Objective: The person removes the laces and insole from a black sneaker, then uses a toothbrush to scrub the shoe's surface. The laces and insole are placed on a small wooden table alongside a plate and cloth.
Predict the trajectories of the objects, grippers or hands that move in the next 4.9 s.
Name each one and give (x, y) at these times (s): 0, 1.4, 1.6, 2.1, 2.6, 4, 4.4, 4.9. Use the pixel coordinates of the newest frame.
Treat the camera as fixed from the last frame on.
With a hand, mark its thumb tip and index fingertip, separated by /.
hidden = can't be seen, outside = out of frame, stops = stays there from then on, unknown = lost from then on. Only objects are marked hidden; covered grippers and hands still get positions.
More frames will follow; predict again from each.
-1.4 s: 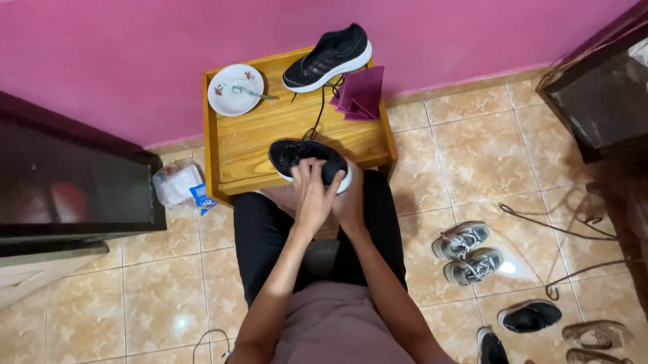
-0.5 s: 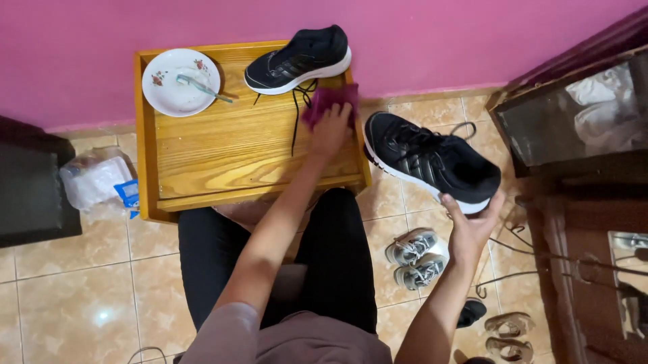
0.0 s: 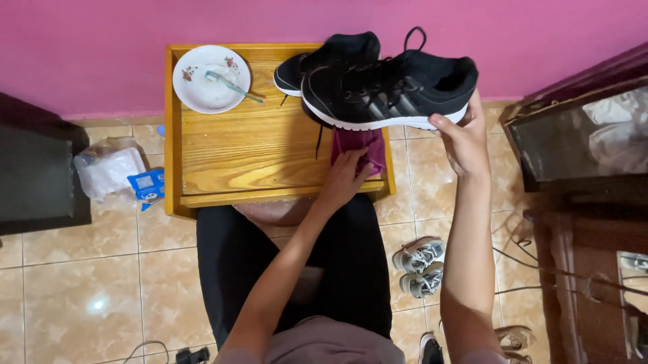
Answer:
black sneaker with laces: (390, 93) (372, 103) (372, 103) (387, 103) (381, 98) (365, 80) (362, 79) (375, 96)
black sneaker without laces: (326, 57) (331, 64) (327, 66) (312, 117) (240, 174) stops
loose black shoelace: (319, 136) (319, 136) (319, 136) (319, 136) (319, 136) (301, 101) (287, 198) (280, 209)
left hand: (372, 163)/(368, 147) (312, 97)/(313, 41) (317, 101)/(309, 50) (300, 179)/(273, 133) (232, 209)/(225, 181) (283, 124)/(274, 126) (277, 212)/(274, 211) (271, 215)/(267, 214)
right hand: (425, 112)/(454, 78) (389, 112)/(432, 120) (395, 112)/(431, 121) (399, 101)/(437, 112) (401, 93)/(421, 110) (380, 97)/(415, 83) (377, 70)/(411, 66) (399, 85)/(422, 79)

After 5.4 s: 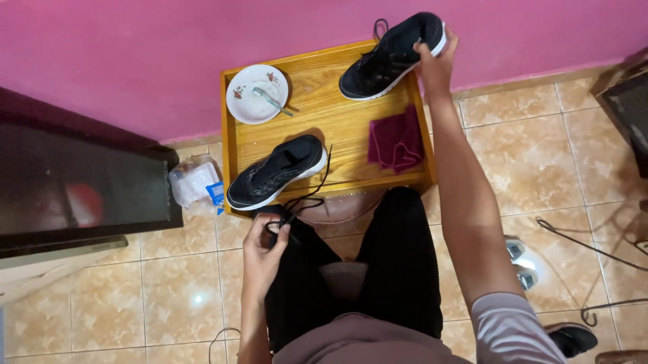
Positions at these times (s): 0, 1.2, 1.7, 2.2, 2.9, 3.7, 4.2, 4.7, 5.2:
loose black shoelace: (295, 205) (340, 205) (411, 108) (377, 119) (377, 119) (368, 104) (374, 101) (382, 96) (382, 96)
left hand: (286, 224)/(282, 223) (331, 204)/(326, 194) (285, 220)/(285, 209) (301, 152)/(292, 147) (294, 155)/(289, 144) (300, 157)/(292, 144) (299, 161)/(300, 151) (297, 158)/(294, 146) (303, 152)/(294, 133)
right hand: (417, 45)/(441, 24) (349, 211)/(349, 220) (425, 88)/(412, 111) (383, 174)/(395, 149) (395, 194)/(392, 185) (380, 101)/(377, 95) (384, 107)/(383, 101) (332, 150)/(337, 144) (316, 156)/(327, 143)

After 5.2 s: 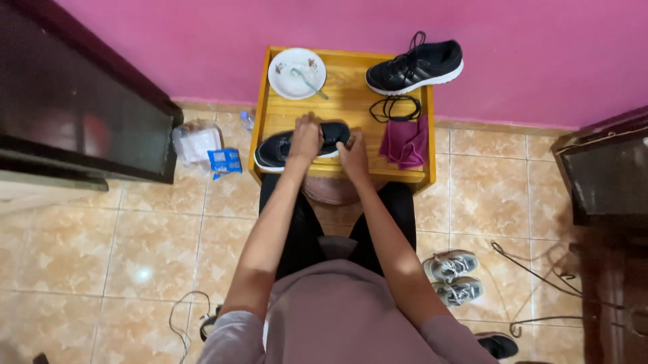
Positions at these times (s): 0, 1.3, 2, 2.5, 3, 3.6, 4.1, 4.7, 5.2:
left hand: (323, 138)/(319, 119) (282, 146)/(283, 135) (292, 144)/(296, 130) (317, 138)/(312, 130) (320, 148)/(316, 130) (322, 152)/(315, 131) (322, 146)/(323, 138) stops
right hand: (337, 143)/(349, 135) (324, 140)/(311, 134) (319, 138)/(314, 132) (321, 147)/(318, 135) (324, 144)/(323, 130) (338, 139)/(360, 124) (340, 140)/(356, 127) stops

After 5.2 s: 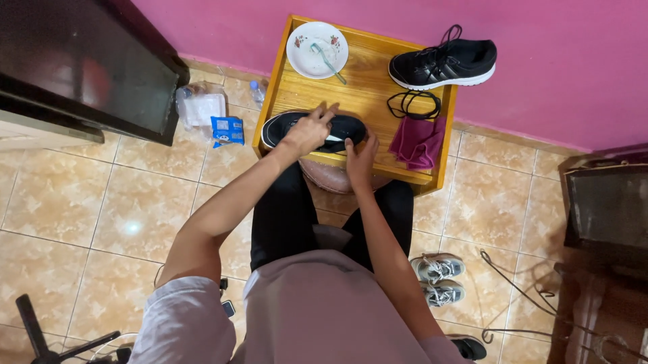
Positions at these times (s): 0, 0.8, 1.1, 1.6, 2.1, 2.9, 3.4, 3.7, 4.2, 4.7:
black sneaker without laces: (314, 132) (313, 134) (312, 134) (344, 159) (356, 147) (338, 134) (335, 139) (337, 139) (334, 143) (335, 145)
black insole: (342, 128) (343, 126) (332, 115) (362, 131) (455, 111) (439, 103) stops
left hand: (324, 131)/(326, 126) (329, 131)/(335, 119) (321, 129)/(324, 122) (354, 158)/(356, 140) (339, 161)/(336, 155) (323, 152)/(310, 130) (314, 149)/(311, 142) (318, 154)/(321, 152) (308, 155)/(311, 152) (295, 150)/(292, 142)
right hand: (347, 138)/(366, 125) (354, 132)/(367, 121) (356, 131)/(369, 120) (373, 130)/(376, 121) (482, 116)/(486, 106) (470, 105)/(481, 109) (465, 127)/(480, 129) (378, 151)/(391, 146) (350, 157)/(383, 149) (345, 156)/(384, 153)

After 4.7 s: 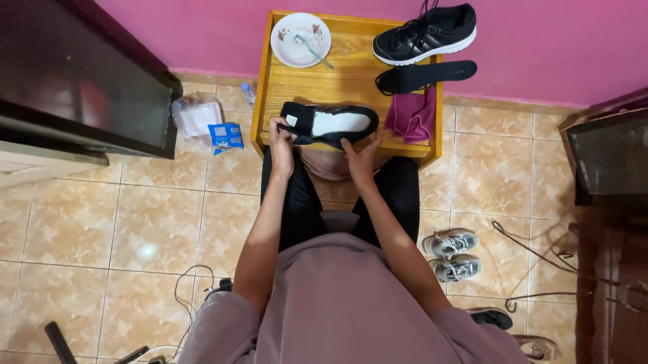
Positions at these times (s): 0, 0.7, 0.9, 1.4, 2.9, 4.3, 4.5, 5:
left hand: (290, 135)/(286, 127) (286, 134)/(281, 128) (289, 133)/(282, 129) (287, 130)/(286, 121) (316, 129)/(319, 125) (323, 118)/(328, 110) (331, 136)/(332, 124) (344, 131)/(343, 124)
right hand: (340, 132)/(379, 126) (322, 118)/(324, 122) (322, 116)/(323, 117) (321, 119)/(321, 121) (332, 123)/(335, 109) (342, 120)/(347, 112) (342, 117)/(344, 111) (380, 117)/(378, 114)

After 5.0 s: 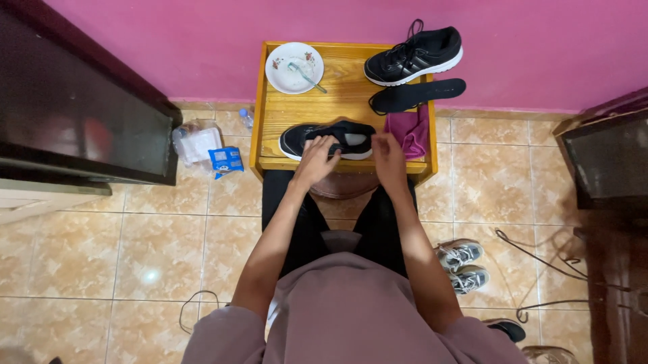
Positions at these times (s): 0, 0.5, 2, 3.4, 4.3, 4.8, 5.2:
black sneaker without laces: (327, 141) (329, 139) (330, 141) (317, 151) (324, 145) (330, 148) (331, 147)
left hand: (340, 153)/(338, 147) (345, 145)/(345, 138) (309, 169)/(297, 120) (290, 153)/(269, 150) (296, 166)/(291, 132) (301, 172)/(297, 145) (305, 170)/(299, 140)
right hand: (374, 140)/(372, 136) (374, 181)/(370, 178) (374, 190)/(369, 187) (349, 151)/(369, 150) (355, 164)/(366, 132) (343, 156)/(349, 151) (322, 160)/(320, 157)

